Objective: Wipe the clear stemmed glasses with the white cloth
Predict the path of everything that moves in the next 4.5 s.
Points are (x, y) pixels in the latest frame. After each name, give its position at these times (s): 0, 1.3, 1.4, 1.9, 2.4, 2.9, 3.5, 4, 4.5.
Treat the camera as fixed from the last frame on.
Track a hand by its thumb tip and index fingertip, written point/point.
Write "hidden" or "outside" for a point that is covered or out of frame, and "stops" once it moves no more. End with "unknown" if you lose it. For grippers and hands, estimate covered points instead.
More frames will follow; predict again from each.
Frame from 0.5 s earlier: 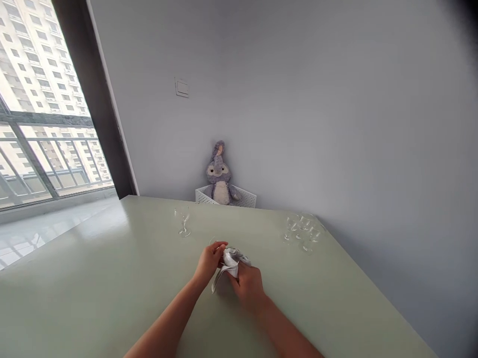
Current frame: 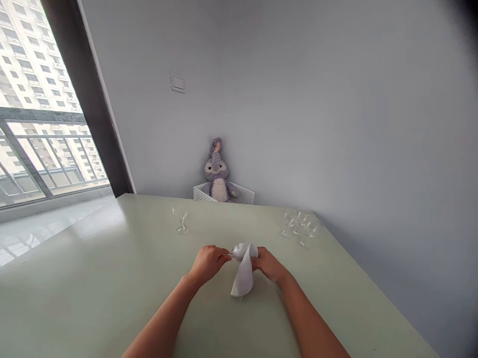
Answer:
white cloth: (243, 270) (236, 246) (235, 247) (239, 251) (230, 249) stops
clear stemmed glass: (238, 253) (235, 244) (234, 243) (226, 249) (199, 233) (238, 252) (295, 232) (295, 231) (289, 236)
left hand: (229, 256)/(225, 266) (230, 251)/(230, 248) (228, 251)/(229, 249) (229, 247)/(222, 232) (210, 238)/(202, 227) (235, 260)/(236, 244) (226, 247)/(219, 232) (220, 243)/(213, 232) (182, 239)/(172, 234)
right hand: (247, 261)/(245, 263) (243, 246)/(233, 248) (240, 249)/(231, 251) (242, 250)/(238, 255) (234, 260)/(228, 253) (232, 262)/(226, 252) (289, 240)/(287, 238) (292, 241)/(289, 241) (257, 256)/(252, 251)

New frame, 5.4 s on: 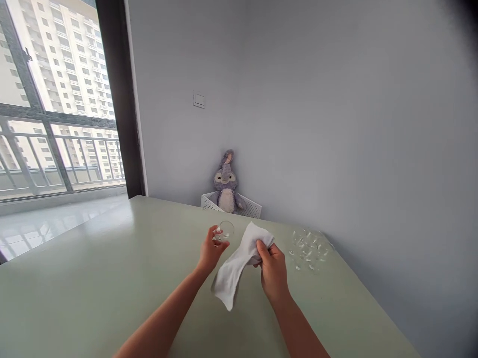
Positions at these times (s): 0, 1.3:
white cloth: (240, 262) (243, 278)
clear stemmed glass: (223, 234) (242, 254)
left hand: (227, 242)/(219, 228) (234, 248)/(240, 243)
right hand: (257, 242)/(255, 249) (250, 268)/(246, 267)

